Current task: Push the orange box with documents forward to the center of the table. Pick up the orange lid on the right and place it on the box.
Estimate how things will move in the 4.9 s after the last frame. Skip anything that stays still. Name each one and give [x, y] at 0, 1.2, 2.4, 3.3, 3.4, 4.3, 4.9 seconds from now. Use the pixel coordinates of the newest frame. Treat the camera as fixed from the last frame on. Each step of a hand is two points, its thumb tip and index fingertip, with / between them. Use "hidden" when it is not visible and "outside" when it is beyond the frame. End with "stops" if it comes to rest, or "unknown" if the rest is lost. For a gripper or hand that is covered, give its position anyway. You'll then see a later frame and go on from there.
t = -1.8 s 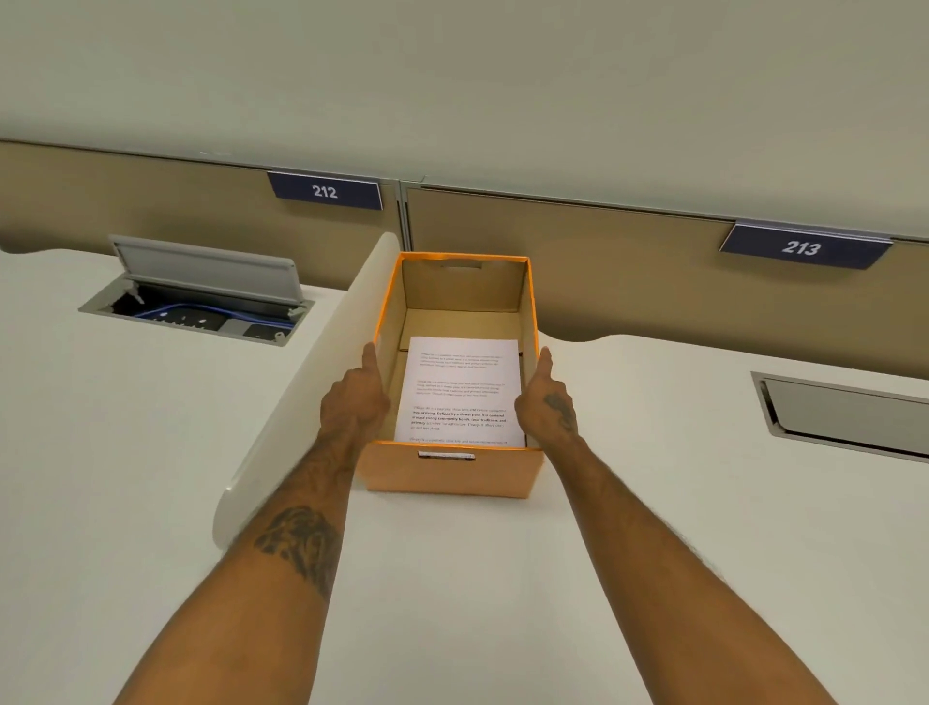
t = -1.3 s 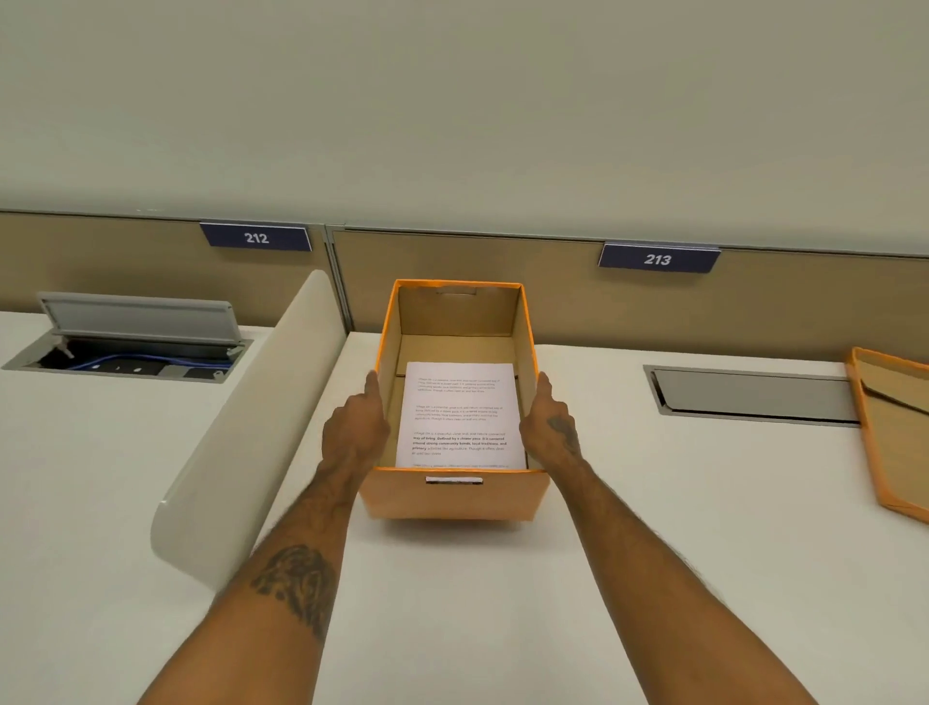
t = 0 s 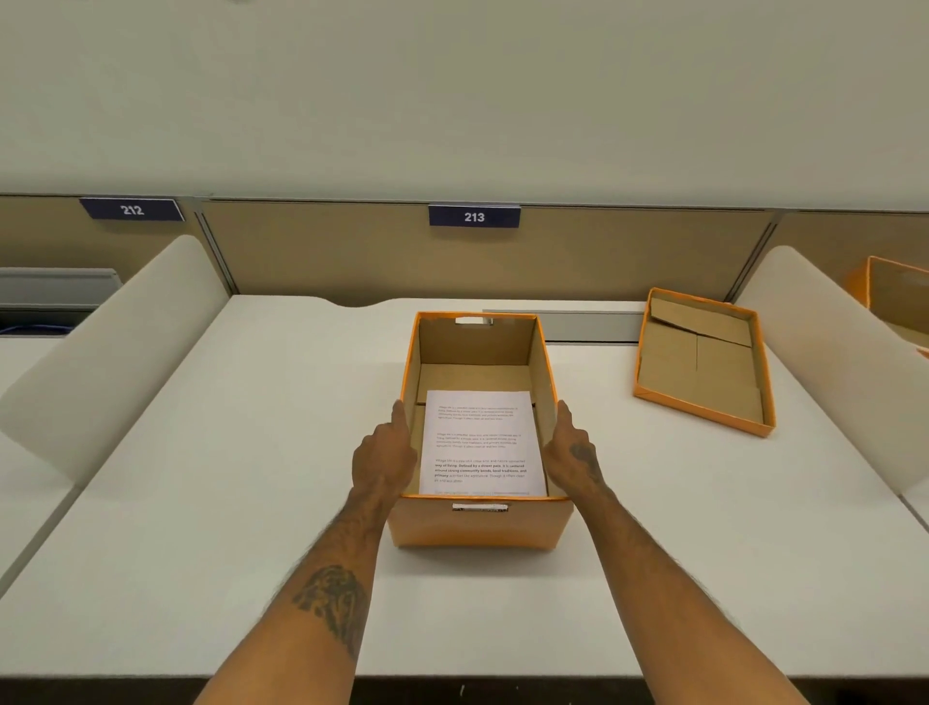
orange cardboard box with documents: [478, 430] [457, 471] stops
orange box lid: [703, 360] [703, 360] [703, 360] [657, 305] [644, 294] [526, 241] [452, 287]
left hand: [397, 444]/[391, 401] [585, 371]/[561, 323] [668, 364]/[649, 343] [586, 310]/[599, 298] [575, 304]/[583, 288] [573, 243]/[516, 214] [386, 239]/[394, 226]
right hand: [543, 443]/[567, 404] [632, 394]/[670, 362] [728, 380]/[754, 366] [733, 311]/[728, 312] [720, 301]/[715, 300] [535, 291]/[560, 256] [470, 270]/[493, 268]

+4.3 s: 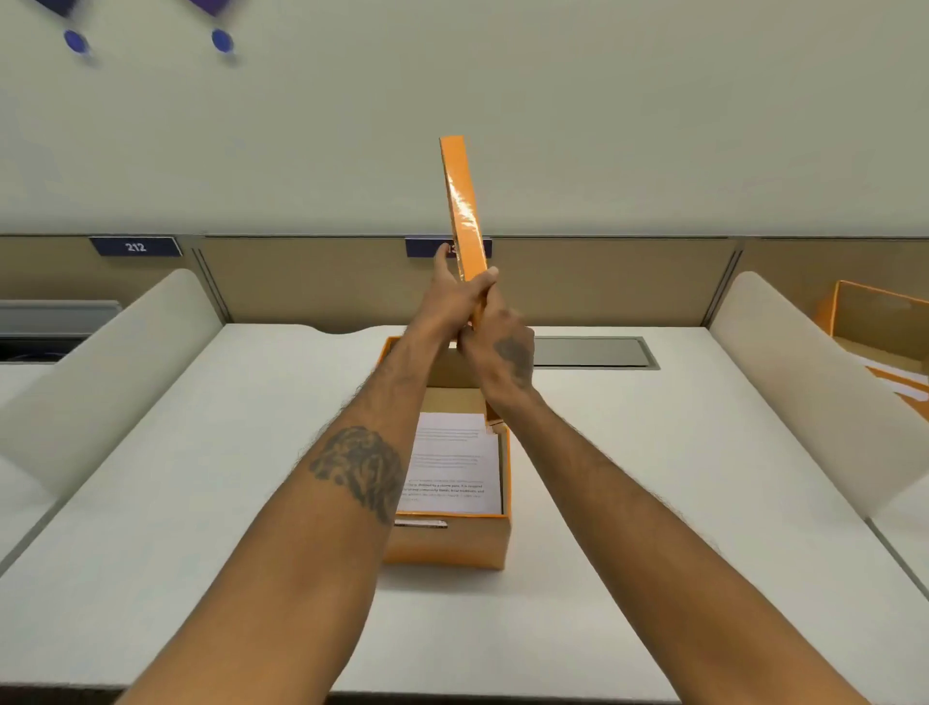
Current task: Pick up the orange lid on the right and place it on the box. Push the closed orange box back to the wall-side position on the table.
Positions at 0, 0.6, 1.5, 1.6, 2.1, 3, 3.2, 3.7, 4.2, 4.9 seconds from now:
orange cardboard box with documents: [447, 458] [447, 458] [447, 458] [447, 458] [447, 458] [447, 458] [447, 458] [437, 554] [370, 534] [246, 461]
orange box lid: [472, 269] [396, 310] [431, 404] [430, 411] [435, 421] [434, 430] [434, 428] [433, 424] [354, 408] [222, 340]
left hand: [497, 269]/[451, 245] [333, 269]/[343, 258] [364, 368]/[364, 367] [364, 375]/[366, 374] [368, 388]/[371, 387] [369, 397]/[371, 392] [369, 394]/[364, 389] [384, 431]/[356, 407] [297, 418]/[275, 396] [159, 347]/[144, 328]
right hand: [462, 314]/[487, 282] [404, 296]/[434, 294] [483, 390]/[492, 387] [482, 395]/[491, 392] [484, 402]/[497, 403] [483, 406]/[507, 409] [483, 406]/[507, 408] [477, 425]/[511, 409] [397, 408]/[435, 386] [262, 338]/[298, 321]

